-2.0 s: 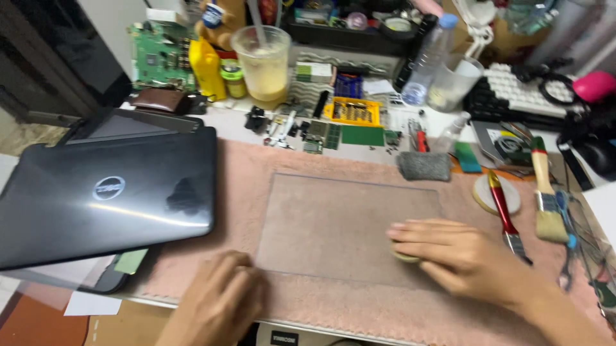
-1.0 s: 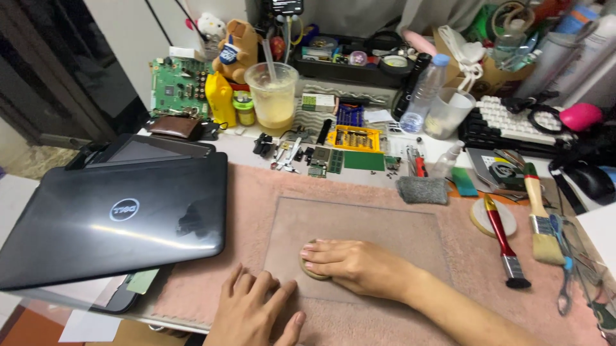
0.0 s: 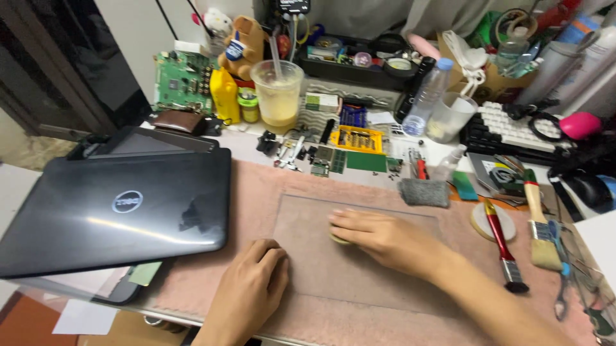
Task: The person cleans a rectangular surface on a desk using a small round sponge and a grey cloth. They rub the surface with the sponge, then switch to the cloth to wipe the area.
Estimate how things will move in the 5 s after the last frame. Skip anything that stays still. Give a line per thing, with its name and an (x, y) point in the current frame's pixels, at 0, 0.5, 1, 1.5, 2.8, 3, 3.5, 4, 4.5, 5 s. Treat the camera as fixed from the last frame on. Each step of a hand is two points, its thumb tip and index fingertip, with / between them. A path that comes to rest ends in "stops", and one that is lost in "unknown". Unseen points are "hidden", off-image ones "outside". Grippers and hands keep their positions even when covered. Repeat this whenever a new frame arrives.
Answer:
small round olive sponge: (343, 233) (284, 235) (369, 245) (446, 253) (440, 237) (448, 238) (277, 207) (398, 224) (439, 212) (343, 207)
left hand: (285, 263)/(285, 260) (283, 261)/(278, 263) (285, 262)/(277, 269) (284, 263)/(281, 262) (303, 260)/(294, 252) (305, 257)/(299, 249) (302, 263)/(297, 251) (298, 263)/(292, 257) (302, 262)/(296, 251) (292, 249)/(276, 249)
right hand: (354, 241)/(332, 232) (293, 247)/(271, 237) (379, 257)/(355, 248) (452, 262)/(441, 263) (454, 254)/(427, 239) (461, 252)/(435, 243) (283, 218)/(264, 206) (414, 238)/(387, 222) (446, 227)/(454, 179) (345, 227)/(345, 199)

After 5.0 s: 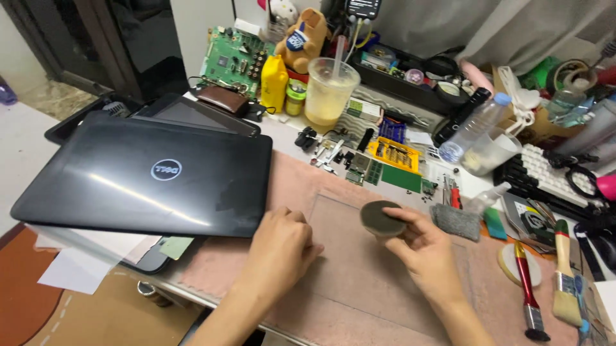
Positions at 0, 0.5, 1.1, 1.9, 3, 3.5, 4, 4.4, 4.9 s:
small round olive sponge: (383, 218) (327, 199) (316, 212) (318, 223) (310, 285) (328, 253) (342, 226) (336, 291) (382, 216)
left hand: (322, 250)/(305, 247) (304, 255)/(298, 251) (303, 266)/(308, 212) (305, 260)/(322, 196) (300, 222)/(324, 205) (315, 235)/(325, 209) (306, 239)/(323, 216) (303, 235)/(324, 206) (346, 232)/(355, 220)
right hand: (382, 239)/(386, 211) (332, 210)/(327, 190) (316, 224)/(309, 200) (321, 235)/(307, 220) (309, 316)/(296, 283) (368, 229)/(348, 197) (347, 247)/(334, 215) (351, 344)/(322, 293) (392, 233)/(376, 210)

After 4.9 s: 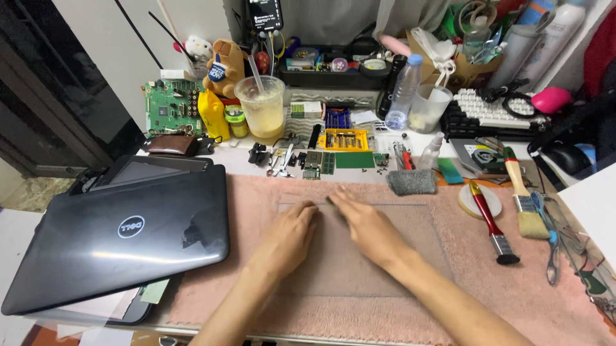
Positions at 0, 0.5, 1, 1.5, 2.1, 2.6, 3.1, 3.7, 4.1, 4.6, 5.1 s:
small round olive sponge: (334, 201) (331, 222) (344, 284) (360, 203) (368, 245) (398, 231) (384, 217) (406, 286) (397, 215) (419, 287) (417, 213)
left hand: (312, 226)/(318, 212) (315, 228)/(317, 213) (316, 227)/(318, 212) (338, 227)/(342, 214) (339, 227)/(342, 214) (349, 222)/(352, 210) (364, 228)/(366, 215) (361, 226)/(372, 208) (385, 225)/(391, 213) (385, 227)/(388, 215) (385, 230)/(393, 221)
right hand: (347, 213)/(327, 197) (333, 228)/(317, 212) (365, 312)/(327, 285) (375, 213)/(351, 197) (381, 266)/(351, 248) (415, 244)/(387, 226) (390, 228)/(369, 211) (422, 296)/(391, 279) (416, 239)/(387, 207) (439, 339)/(403, 290) (433, 237)/(413, 206)

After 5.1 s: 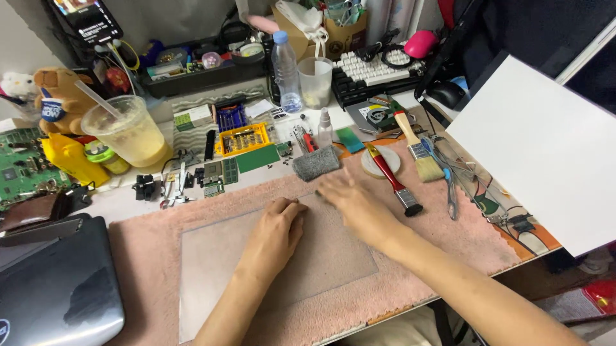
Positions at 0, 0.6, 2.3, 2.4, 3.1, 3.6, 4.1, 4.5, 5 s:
small round olive sponge: (326, 194) (382, 240) (185, 316) (186, 316) (205, 311) (233, 303) (332, 264) (381, 249) (204, 283)
left hand: (300, 223)/(306, 211) (317, 227)/(316, 225) outside outside outside/(188, 338) (189, 340)/(192, 339) (180, 334)/outside (198, 345)/(196, 337) outside/(208, 337)
right hand: (349, 212)/(319, 189) (393, 242)/(371, 233) (207, 331)/(177, 338) (210, 330)/(178, 338) (224, 329)/(189, 333) (249, 322)/(221, 327) (363, 278)/(326, 281) (409, 258)/(376, 262) (223, 295)/(195, 301)

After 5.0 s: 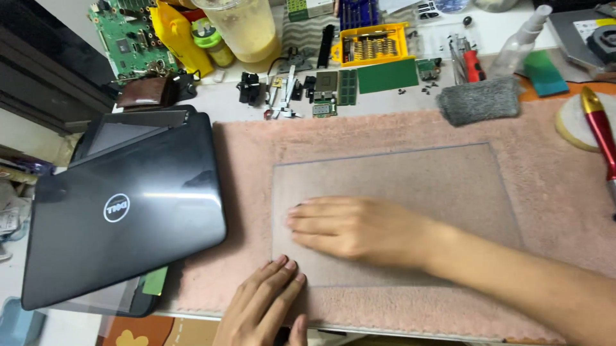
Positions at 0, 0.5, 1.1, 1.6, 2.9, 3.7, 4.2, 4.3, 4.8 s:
small round olive sponge: (306, 221) (290, 223) (328, 221) (499, 216) (414, 194) (403, 180) (397, 171) (448, 170) (548, 131)
left hand: (306, 313)/(303, 277) (310, 313)/(302, 276) (304, 310)/(304, 277) (300, 300)/(299, 278) (315, 248)/(303, 251) (332, 249)/(318, 235) (332, 252)/(323, 228) (329, 251)/(323, 226) (330, 243)/(324, 219)
right hand: (325, 240)/(295, 237) (298, 244)/(271, 238) (350, 245)/(314, 240) (552, 235)/(490, 234) (438, 209)/(397, 209) (299, 195)/(276, 190) (408, 192)/(378, 186) (468, 190)/(430, 184) (575, 142)/(516, 127)

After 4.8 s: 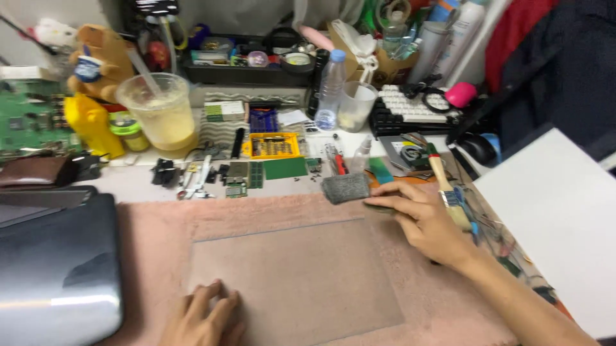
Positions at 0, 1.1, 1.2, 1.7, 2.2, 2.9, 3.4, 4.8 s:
small round olive sponge: (382, 206) (176, 232) stops
folded grey cloth: (346, 187) (338, 189) (337, 189) (340, 191) (306, 263) (302, 275) (289, 292) (294, 301)
left hand: (241, 322)/(235, 294) (240, 286)/(234, 287) (237, 286)/(235, 281) (229, 283)/(227, 279) (291, 272)/(282, 241) (280, 289)/(279, 277) (256, 303)/(258, 288) (268, 303)/(254, 259)
right hand: (395, 212)/(364, 203) (320, 192)/(306, 186) (340, 184)/(327, 176) (336, 193)/(319, 174) (297, 255)/(284, 222) (293, 289)/(290, 263) (276, 301)/(259, 274) (284, 312)/(275, 291)

